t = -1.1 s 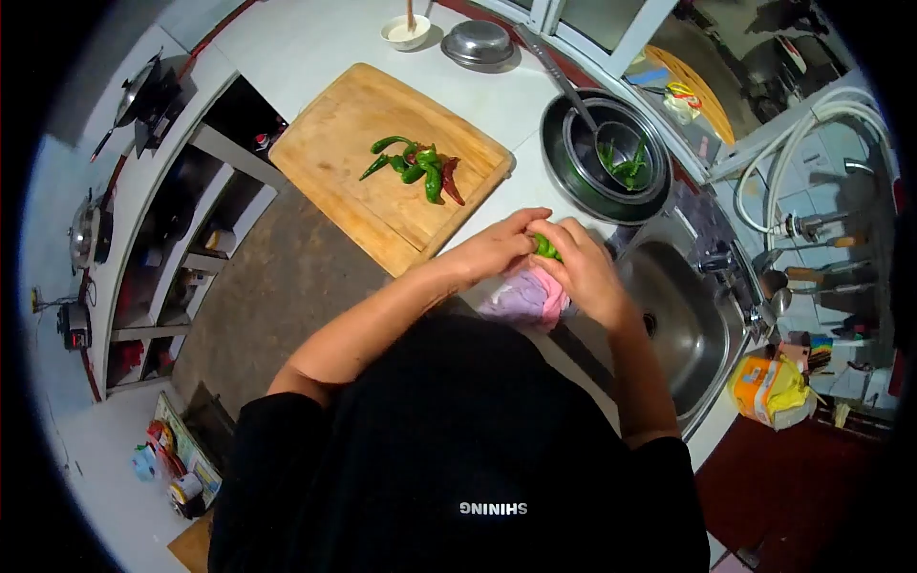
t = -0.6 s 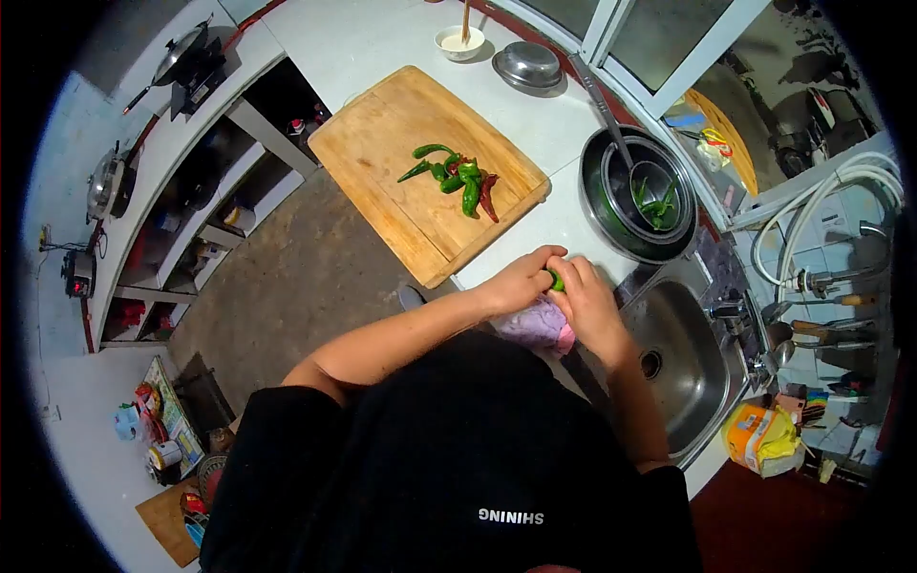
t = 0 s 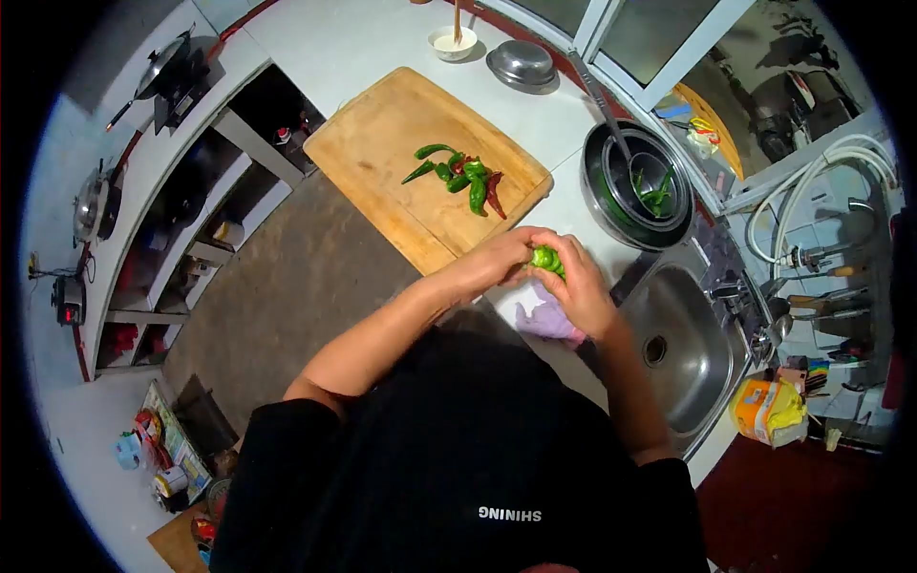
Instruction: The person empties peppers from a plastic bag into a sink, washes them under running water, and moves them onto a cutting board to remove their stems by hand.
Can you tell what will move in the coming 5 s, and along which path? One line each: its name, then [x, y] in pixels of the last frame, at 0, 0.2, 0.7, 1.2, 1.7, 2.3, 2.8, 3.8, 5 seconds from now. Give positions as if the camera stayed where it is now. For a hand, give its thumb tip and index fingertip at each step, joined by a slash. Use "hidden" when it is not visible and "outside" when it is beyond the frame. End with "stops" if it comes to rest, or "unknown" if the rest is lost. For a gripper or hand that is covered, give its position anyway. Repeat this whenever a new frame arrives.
light green pepper: [546, 259] [512, 253] [476, 252] [463, 253] [474, 257] [420, 269] [351, 268] [375, 262] [405, 242]
left hand: [531, 257]/[556, 245] [498, 250]/[530, 231] [462, 243]/[493, 230] [453, 243]/[480, 234] [452, 242]/[468, 224] [397, 251]/[399, 242] [326, 255]/[337, 256] [362, 260]/[372, 260] [385, 231]/[416, 225]
right hand: [539, 271]/[540, 239] [508, 266]/[506, 234] [466, 258]/[470, 228] [456, 250]/[468, 225] [481, 250]/[478, 229] [419, 259]/[412, 257] [356, 269]/[340, 231] [373, 278]/[379, 247] [410, 253]/[413, 210]

